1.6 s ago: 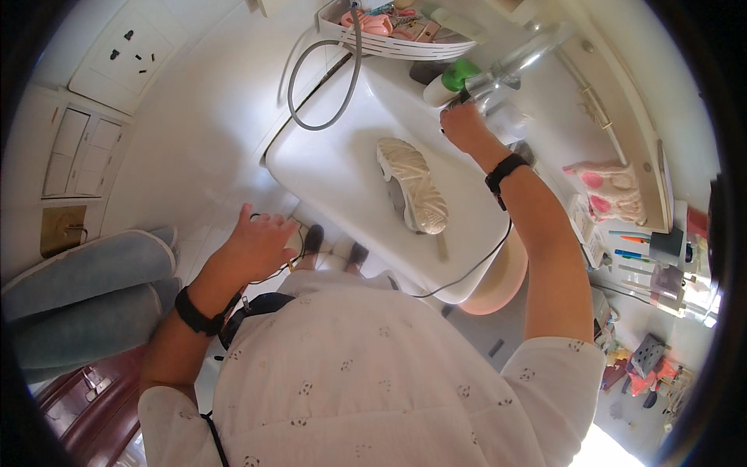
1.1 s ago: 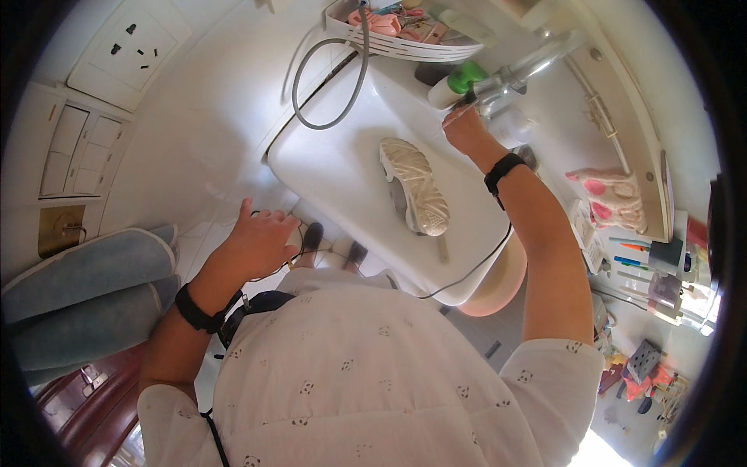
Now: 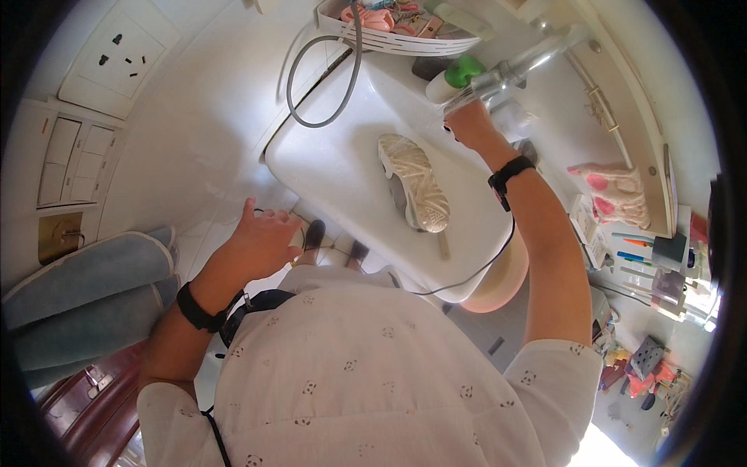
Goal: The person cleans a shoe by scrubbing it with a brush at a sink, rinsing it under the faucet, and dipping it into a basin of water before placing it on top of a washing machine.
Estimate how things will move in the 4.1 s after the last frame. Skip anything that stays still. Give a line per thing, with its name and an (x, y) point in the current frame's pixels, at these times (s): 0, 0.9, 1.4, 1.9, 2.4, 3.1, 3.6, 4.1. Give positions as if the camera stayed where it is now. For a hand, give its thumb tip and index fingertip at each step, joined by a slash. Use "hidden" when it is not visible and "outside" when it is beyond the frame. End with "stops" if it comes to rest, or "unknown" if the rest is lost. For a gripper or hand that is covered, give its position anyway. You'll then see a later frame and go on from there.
white and gray sneaker: (413, 182) (414, 180) (414, 182) (411, 193) (425, 197) (420, 201) (438, 195) (439, 175)
left hand: (293, 249)/(291, 228) (323, 246)/(325, 229) (343, 221)/(349, 206) (369, 191)/(370, 171) (413, 124)/(407, 129) (442, 106)/(432, 118) (460, 107)/(457, 117) (434, 74)/(427, 84)
right hand: (450, 125)/(457, 124) (434, 226)/(447, 215) (435, 213)/(456, 190) (435, 219)/(431, 223) (462, 235)/(440, 231) (450, 246)/(432, 239) (461, 240)/(440, 233) (470, 224)/(446, 222)

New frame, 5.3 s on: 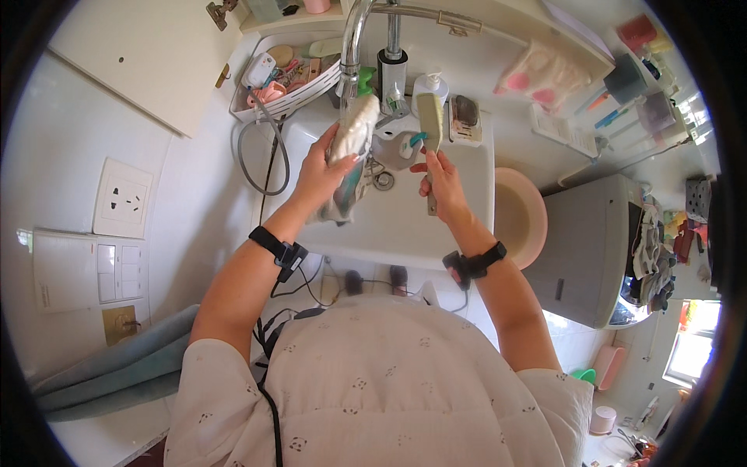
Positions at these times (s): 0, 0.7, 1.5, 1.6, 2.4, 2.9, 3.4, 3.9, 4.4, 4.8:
white and gray sneaker: (349, 158) (350, 188) (358, 171) (355, 170) (404, 164) (366, 154) (349, 151) (358, 158) (350, 158) (333, 166)
pale yellow scrub brush: (431, 138) (391, 142) (378, 114) (377, 112) (355, 125) (408, 138) (403, 146) (385, 148) (361, 151) (401, 168)
left hand: (357, 159)/(341, 128) (350, 156)/(350, 146) (351, 170)/(352, 139) (349, 166)/(348, 134) (333, 119)/(339, 123) (333, 137)/(339, 132) (317, 144)/(321, 128) (338, 145)/(338, 139) (315, 167)/(313, 150) (286, 194)/(282, 170)
right hand: (429, 157)/(420, 155) (412, 186)/(393, 160) (383, 146)/(387, 137) (377, 144)/(384, 132) (377, 169)/(367, 136) (403, 146)/(416, 139) (387, 148)/(389, 149) (400, 185)/(396, 158) (381, 189)/(374, 162) (398, 158)/(392, 165)

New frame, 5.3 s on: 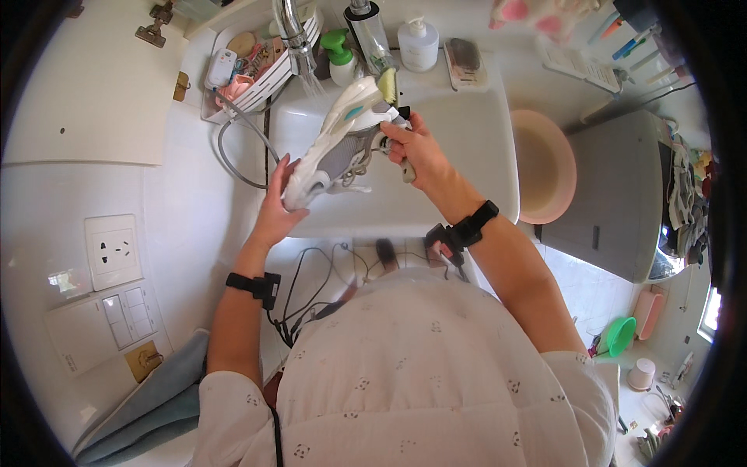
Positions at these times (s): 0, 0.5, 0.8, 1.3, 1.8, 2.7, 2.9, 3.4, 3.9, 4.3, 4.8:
white and gray sneaker: (338, 142) (332, 141) (325, 136) (345, 120) (343, 143) (333, 161) (341, 164) (346, 144) (362, 153) (355, 147) (352, 134)
pale yellow scrub brush: (393, 107) (346, 88) (333, 92) (374, 90) (345, 103) (379, 110) (378, 98) (345, 97) (371, 95) (341, 118) (333, 130)
left hand: (305, 207)/(289, 158) (337, 172)/(302, 126) (324, 154)/(291, 106) (328, 103)/(326, 89) (315, 128)/(325, 117) (298, 183)/(319, 176) (318, 191)/(332, 179) (347, 147)/(318, 119) (342, 126)/(332, 120) (334, 124)/(342, 115) (323, 135)/(326, 120)
right hand: (383, 126)/(393, 117) (347, 117)/(356, 99) (329, 118)/(338, 89) (366, 114)/(373, 93) (361, 164)/(356, 116) (358, 144)/(374, 132) (358, 147)/(367, 138) (361, 140)/(365, 135) (388, 123)/(389, 106) (376, 155)/(358, 124) (371, 165)/(357, 133)

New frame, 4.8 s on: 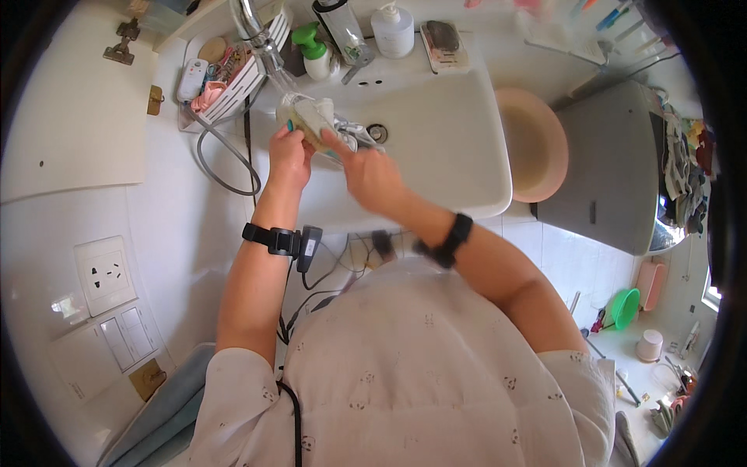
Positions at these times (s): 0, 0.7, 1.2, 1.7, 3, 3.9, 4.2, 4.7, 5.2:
white and gray sneaker: (333, 131) (331, 153) (354, 132) (341, 136) (253, 121) (262, 98) (262, 102) (256, 110) (245, 116)
pale yellow scrub brush: (313, 128) (370, 129) (368, 104) (346, 95) (306, 54) (339, 118) (329, 133) (400, 162) hidden
left hand: (303, 135)/(306, 119) (314, 123)/(310, 132) (301, 93)/(308, 99) (283, 80)/(275, 90) (244, 147)/(252, 129) (269, 126)/(256, 107) (250, 122)/(251, 108) (268, 127)/(240, 114) (249, 132)/(246, 122)
right hand: (355, 160)/(338, 129) (374, 165)/(383, 131) (407, 140)/(393, 108) (398, 137)/(378, 99) (310, 99)/(305, 90) (381, 129)/(357, 114) (367, 141)/(335, 131) (417, 165)/(399, 152) (304, 129)/(314, 122)

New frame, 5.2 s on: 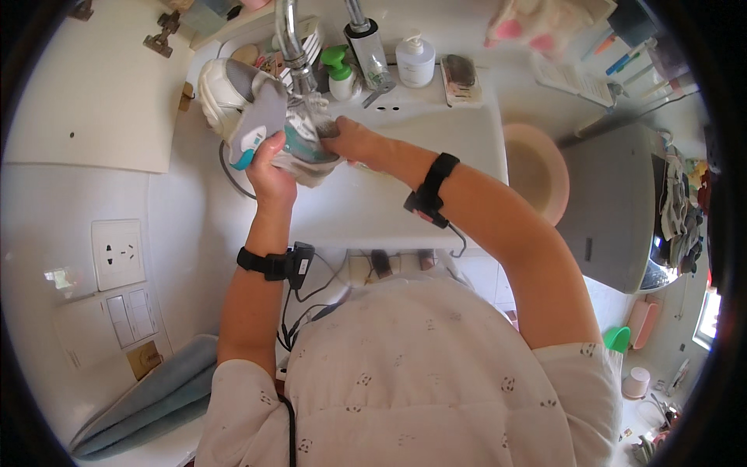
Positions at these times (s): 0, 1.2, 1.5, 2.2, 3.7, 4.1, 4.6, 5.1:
white and gray sneaker: (271, 121) (310, 130) (327, 130) (369, 84) (378, 78) (374, 96) (339, 124) (330, 131)
left hand: (274, 138)/(272, 127) (295, 125)/(299, 117) (302, 121)/(312, 108) (345, 127)/(341, 111) (375, 122)/(379, 125) (357, 132)/(364, 124) (337, 161)/(339, 151) (307, 135)/(316, 161)
right hand: (324, 141)/(333, 136) (347, 131)/(340, 117) (359, 112)/(346, 113) (368, 86)/(372, 77) (358, 90)/(394, 56) (368, 92)/(396, 70) (351, 94)/(352, 100) (340, 97)/(331, 109)

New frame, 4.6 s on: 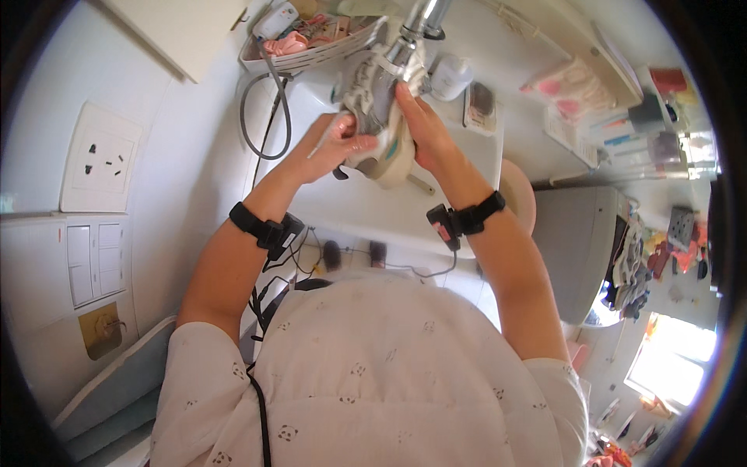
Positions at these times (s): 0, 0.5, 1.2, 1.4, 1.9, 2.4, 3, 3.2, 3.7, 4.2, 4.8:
white and gray sneaker: (381, 107) (374, 111) (389, 114) (394, 112) (397, 113) (370, 107) (332, 99) (330, 98) (362, 130) (407, 123) (408, 136)
left hand: (376, 142)/(374, 133) (358, 106)/(349, 135) (360, 83)/(382, 86) (374, 93)/(382, 90) (368, 124)/(365, 110) (340, 102)/(355, 106) (338, 114)/(328, 96) (332, 124)/(324, 100) (361, 144)/(359, 127) (379, 107)/(387, 110) (370, 93)/(389, 93)
right hand: (404, 85)/(390, 90) (399, 84)/(373, 92) (406, 115)/(385, 106) (409, 114)/(388, 103) (417, 105)/(410, 86) (395, 99)/(393, 68) (379, 71)/(383, 57) (390, 76)/(380, 57) (410, 91)/(401, 97) (451, 141)/(444, 122) (427, 195)/(437, 130)

